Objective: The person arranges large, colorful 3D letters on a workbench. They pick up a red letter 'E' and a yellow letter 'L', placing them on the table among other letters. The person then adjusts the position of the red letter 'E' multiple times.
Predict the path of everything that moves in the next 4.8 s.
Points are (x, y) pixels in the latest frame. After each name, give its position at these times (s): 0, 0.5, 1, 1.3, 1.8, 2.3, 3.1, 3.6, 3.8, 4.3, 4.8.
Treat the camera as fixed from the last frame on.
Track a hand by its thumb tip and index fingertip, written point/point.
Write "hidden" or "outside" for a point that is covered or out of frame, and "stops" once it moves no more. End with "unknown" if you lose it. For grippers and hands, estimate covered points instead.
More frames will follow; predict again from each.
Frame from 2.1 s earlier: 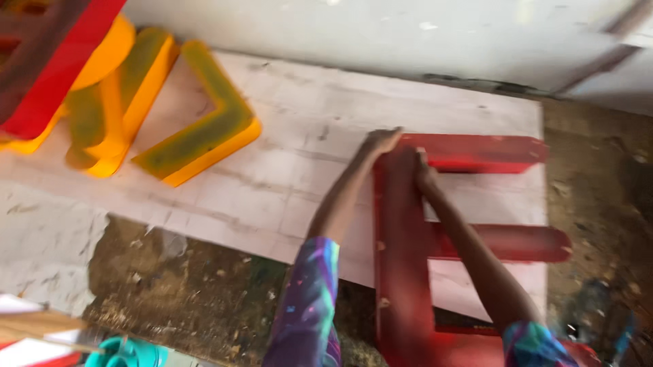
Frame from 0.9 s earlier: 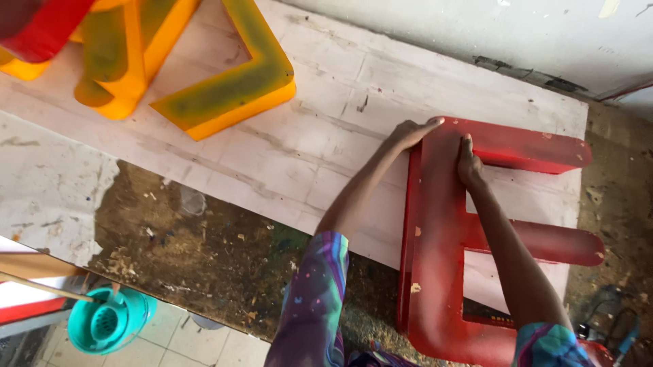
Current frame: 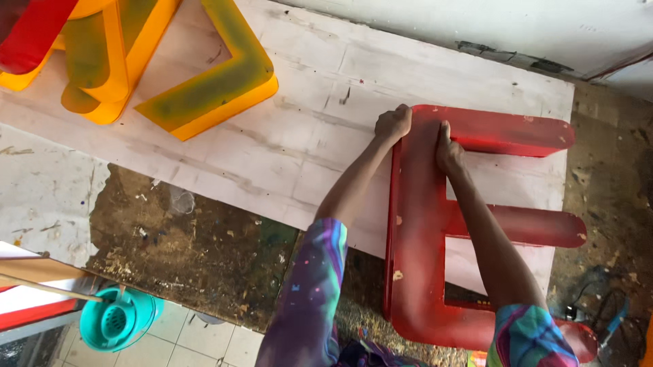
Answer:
left hand: (409, 100)/(402, 123) (407, 92)/(407, 124) (414, 99)/(405, 120) (408, 98)/(404, 126) (436, 127)/(402, 129) (443, 124)/(413, 134) (427, 97)/(407, 129) (422, 99)/(399, 134) (424, 101)/(402, 136) (424, 104)/(383, 118) (440, 154)/(403, 150)
right hand: (441, 114)/(444, 147) (442, 118)/(446, 150) (443, 114)/(444, 145) (445, 116)/(445, 141) (446, 119)/(447, 153) (443, 125)/(443, 133) (449, 121)/(459, 133) (449, 116)/(440, 148) (441, 121)/(448, 143) (436, 121)/(443, 158) (438, 143)/(458, 155)

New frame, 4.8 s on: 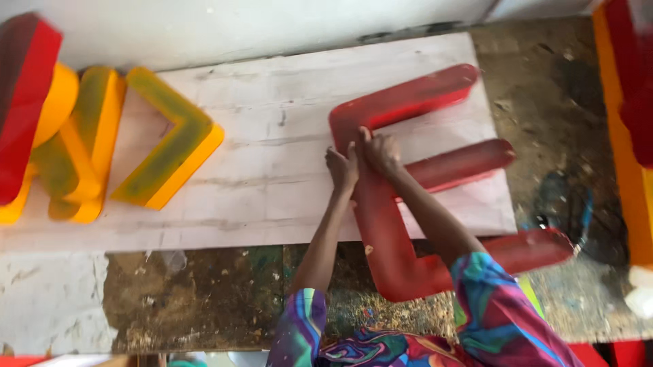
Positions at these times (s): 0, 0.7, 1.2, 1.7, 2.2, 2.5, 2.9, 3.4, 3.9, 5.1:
left hand: (354, 132)/(330, 141) (359, 137)/(323, 138) (498, 133)/(459, 155) (485, 132)/(460, 141) (459, 137)/(434, 152) (460, 136)/(445, 146) (364, 235)/(347, 232) (387, 276)/(382, 274) (390, 279)/(379, 276) (437, 240)/(427, 229)
right hand: (351, 124)/(370, 126) (362, 120)/(374, 152) (497, 135)/(485, 148) (499, 125)/(502, 154) (500, 126)/(490, 156) (514, 122)/(494, 140) (457, 221)/(452, 222) (397, 263)/(416, 259) (396, 264)/(415, 253) (529, 239)/(539, 244)

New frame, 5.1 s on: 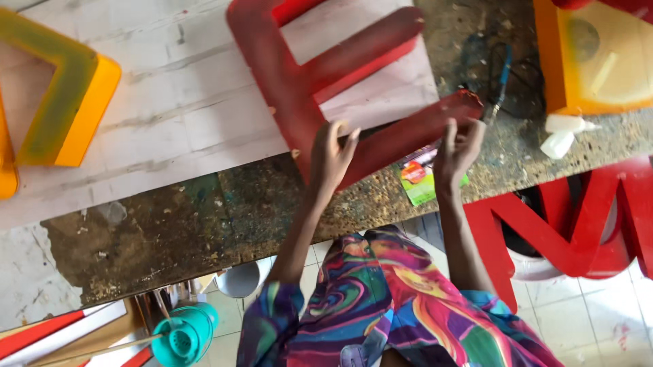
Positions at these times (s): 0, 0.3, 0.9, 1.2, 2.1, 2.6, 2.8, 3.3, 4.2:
large red 3D letter E: (325, 69) (338, 73) (341, 73) (341, 69) (334, 80) (313, 46) (301, 34) stops
left hand: (359, 136)/(348, 127) (463, 97)/(434, 117) (456, 97)/(420, 125) (466, 96)/(425, 126) (433, 127)/(421, 136) (408, 84)/(393, 98) (394, 69)/(380, 85) (388, 76)/(375, 91) (394, 74)/(383, 80)
right hand: (447, 120)/(458, 124) (456, 122)/(447, 133) (432, 143)/(435, 147) (444, 139)/(427, 152) (427, 162)/(424, 164) (407, 113)/(402, 126) (388, 101)/(384, 121) (421, 99)/(420, 99) (412, 88)/(410, 102)

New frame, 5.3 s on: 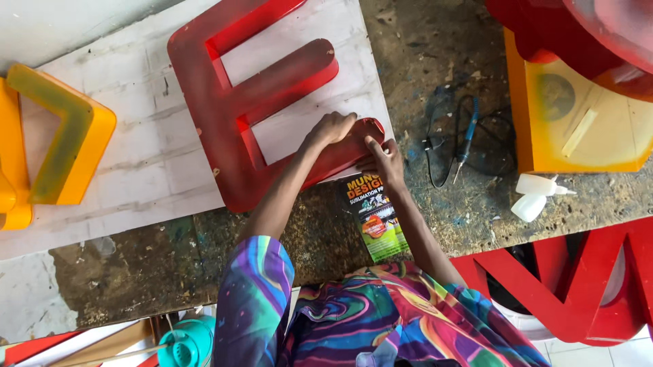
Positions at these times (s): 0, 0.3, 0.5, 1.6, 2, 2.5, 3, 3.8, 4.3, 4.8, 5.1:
left hand: (365, 111)/(355, 130) (370, 125)/(369, 105) (365, 127)/(367, 107) (381, 105)/(368, 120) (382, 107)/(369, 123) (377, 95)/(364, 115) (319, 169)/(328, 176) (314, 170)/(322, 179) (318, 174)/(321, 183) (331, 167)/(336, 173) (331, 168)/(334, 178)
right hand: (366, 133)/(374, 146) (365, 133)/(374, 148) (364, 133)/(374, 148) (359, 136)/(365, 150) (364, 137)/(373, 158) (362, 134)/(370, 153) (361, 142)/(385, 143) (317, 149)/(343, 147) (320, 143)/(351, 146) (326, 141)/(360, 140) (331, 132)/(369, 142)

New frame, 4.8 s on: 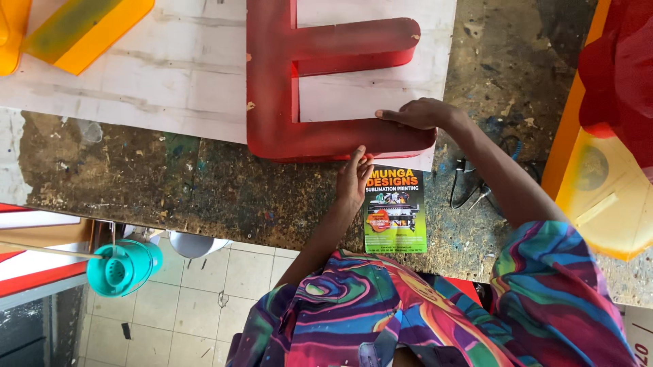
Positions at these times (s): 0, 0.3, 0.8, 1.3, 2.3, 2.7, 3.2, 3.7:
large red 3D letter E: (316, 43) (317, 47) (314, 39) (314, 48) (314, 48) (333, 30) (322, 5) outside
left hand: (363, 147)/(361, 156) (363, 148)/(357, 160) (364, 151)/(354, 160) (369, 151)/(370, 154) (349, 146)/(334, 157) (292, 123)/(293, 127) (257, 74)/(260, 83) (243, 71)/(251, 100)
right hand: (371, 120)/(398, 134) (380, 114)/(406, 140) (385, 102)/(410, 132) (381, 111)/(404, 130) (375, 118)/(393, 134) (334, 124)/(346, 145) (288, 117)/(295, 111) (264, 81)/(286, 104)

